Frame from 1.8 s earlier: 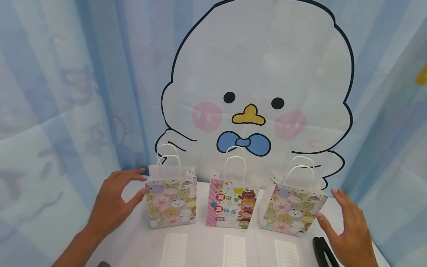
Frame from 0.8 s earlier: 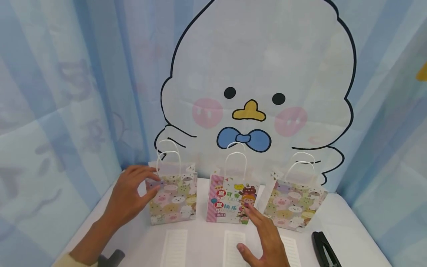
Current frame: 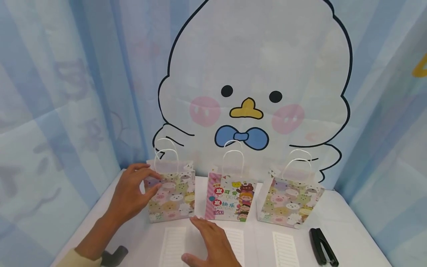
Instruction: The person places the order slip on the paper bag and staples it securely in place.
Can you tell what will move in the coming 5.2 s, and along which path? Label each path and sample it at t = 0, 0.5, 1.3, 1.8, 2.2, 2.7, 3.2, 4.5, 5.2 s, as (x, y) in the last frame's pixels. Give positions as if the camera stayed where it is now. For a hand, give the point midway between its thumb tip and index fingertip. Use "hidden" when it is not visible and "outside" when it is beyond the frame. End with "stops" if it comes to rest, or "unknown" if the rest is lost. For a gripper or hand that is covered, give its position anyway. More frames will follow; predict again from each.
white lined order slip: (173, 247) (173, 247) (174, 248) (177, 246) (173, 241) (180, 228) (178, 206) (171, 195) (170, 191)
right hand: (188, 233) (173, 243) (175, 246) (183, 242) (182, 238) (182, 217) (183, 197) (178, 187) (180, 188)

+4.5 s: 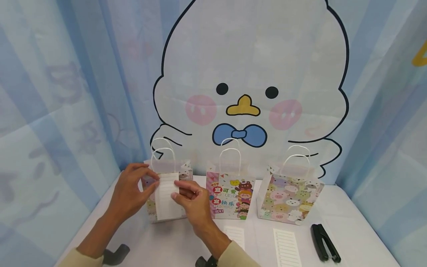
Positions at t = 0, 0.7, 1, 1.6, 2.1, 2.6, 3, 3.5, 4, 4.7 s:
right hand: (176, 187) (178, 188) (187, 192) (212, 202) (238, 209) (266, 212) (288, 217) (308, 222) (314, 230) (319, 238)

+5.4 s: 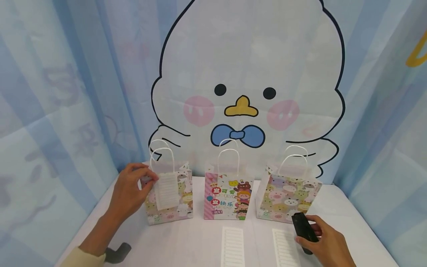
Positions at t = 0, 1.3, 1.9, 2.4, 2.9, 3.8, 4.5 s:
black stapler: (305, 232) (240, 216) (216, 206) (193, 191) (179, 173) (165, 164) (165, 165)
right hand: (299, 226) (236, 211) (213, 205) (192, 193) (177, 177) (163, 167) (164, 169)

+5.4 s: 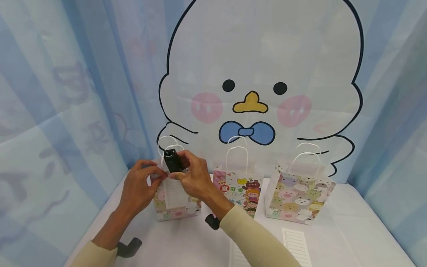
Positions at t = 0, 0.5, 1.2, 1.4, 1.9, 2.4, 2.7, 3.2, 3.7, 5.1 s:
black stapler: (173, 162) (180, 154) (205, 158) (213, 163) (231, 175) (244, 184) (251, 190) (268, 200) (285, 210) (334, 239)
left hand: (165, 177) (164, 177) (164, 176) (164, 176) (164, 177) (161, 177) (158, 176) (172, 175) (199, 176) (231, 177)
right hand: (173, 165) (178, 155) (204, 159) (211, 163) (227, 175) (238, 182) (246, 188) (264, 195) (281, 203) (327, 234)

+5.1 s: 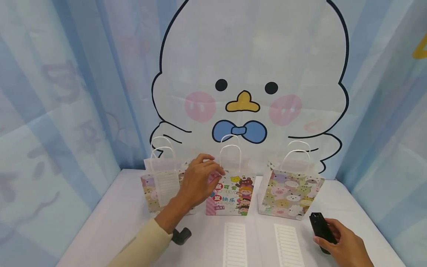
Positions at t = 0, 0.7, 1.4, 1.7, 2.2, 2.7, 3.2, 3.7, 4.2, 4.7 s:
white lined order slip: (235, 245) (235, 245) (235, 245) (235, 245) (235, 245) (235, 245) (235, 245) (233, 245) (236, 245) (237, 232)
black stapler: (322, 231) (326, 236) (327, 240) stops
right hand: (317, 228) (325, 240) (316, 228) (307, 221) (279, 221) (252, 230) (238, 239) (237, 244) (238, 239) (239, 230)

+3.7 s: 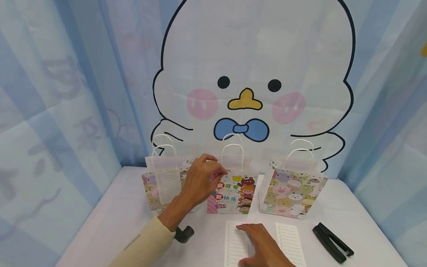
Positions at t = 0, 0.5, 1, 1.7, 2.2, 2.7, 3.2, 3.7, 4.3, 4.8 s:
white lined order slip: (235, 243) (237, 244) (239, 231) (235, 195) (231, 192) stops
right hand: (238, 243) (239, 238) (240, 229) (237, 200) (234, 194) (235, 193) (254, 197) (283, 205) (313, 218) (322, 226)

